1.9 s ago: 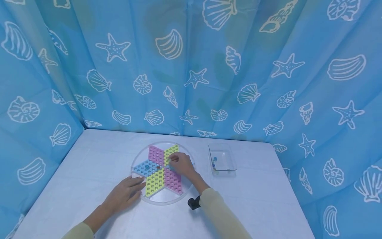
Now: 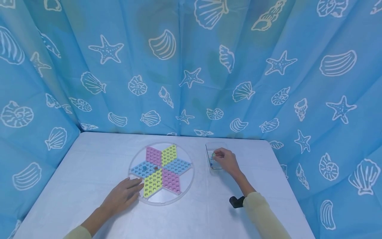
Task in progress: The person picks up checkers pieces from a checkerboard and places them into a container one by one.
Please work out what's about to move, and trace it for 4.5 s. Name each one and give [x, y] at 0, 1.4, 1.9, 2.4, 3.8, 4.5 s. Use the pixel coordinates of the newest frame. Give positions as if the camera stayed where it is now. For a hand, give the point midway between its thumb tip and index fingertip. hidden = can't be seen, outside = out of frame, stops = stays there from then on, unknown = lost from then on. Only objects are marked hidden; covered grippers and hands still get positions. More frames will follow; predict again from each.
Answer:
green glass marble: [214, 155] [214, 160] [213, 162] stops
right hand: [215, 153] [215, 160] [215, 160] [215, 160] [186, 157] [170, 162]

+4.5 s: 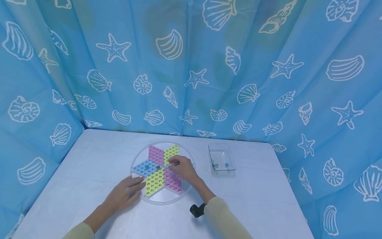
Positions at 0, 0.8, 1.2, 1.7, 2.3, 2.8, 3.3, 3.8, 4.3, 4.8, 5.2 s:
red glass marble: [159, 167] [159, 167] [158, 167] [159, 166] [160, 164] [169, 159] [182, 148] [195, 146] [209, 147] [218, 154] [217, 159]
right hand: [173, 162] [165, 164] [163, 166] [162, 166] [164, 164] [172, 157] [185, 147] [197, 145] [210, 146] [219, 152] [219, 158]

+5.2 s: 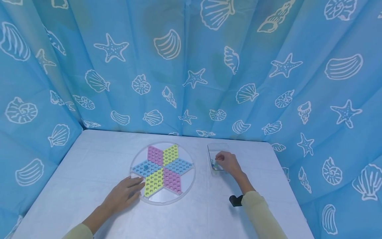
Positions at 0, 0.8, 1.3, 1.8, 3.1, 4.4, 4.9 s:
red glass marble: [217, 159] [215, 160] [214, 161] [214, 162] hidden [224, 165] [224, 165]
right hand: [218, 157] [216, 159] [216, 161] [216, 161] [205, 146] [166, 160] [161, 160]

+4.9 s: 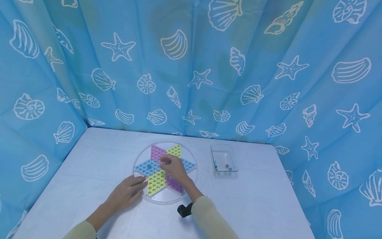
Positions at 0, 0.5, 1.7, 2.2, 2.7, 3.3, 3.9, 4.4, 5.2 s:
blue glass marble: [149, 167] [149, 167] [149, 166] [150, 166] [153, 165] [166, 161] [184, 159] [205, 157] [223, 159]
right hand: [164, 160] [160, 161] [155, 164] [154, 164] [157, 163] [170, 160] [188, 158] [207, 156] [225, 157]

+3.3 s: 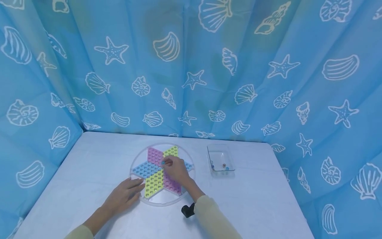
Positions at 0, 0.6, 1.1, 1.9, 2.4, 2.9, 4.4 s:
blue glass marble: [163, 163] [181, 159] [201, 157] [220, 158] [217, 161] [216, 163] hidden
right hand: [167, 161] [184, 158] [203, 156] [221, 157] [219, 160] [218, 162] unknown

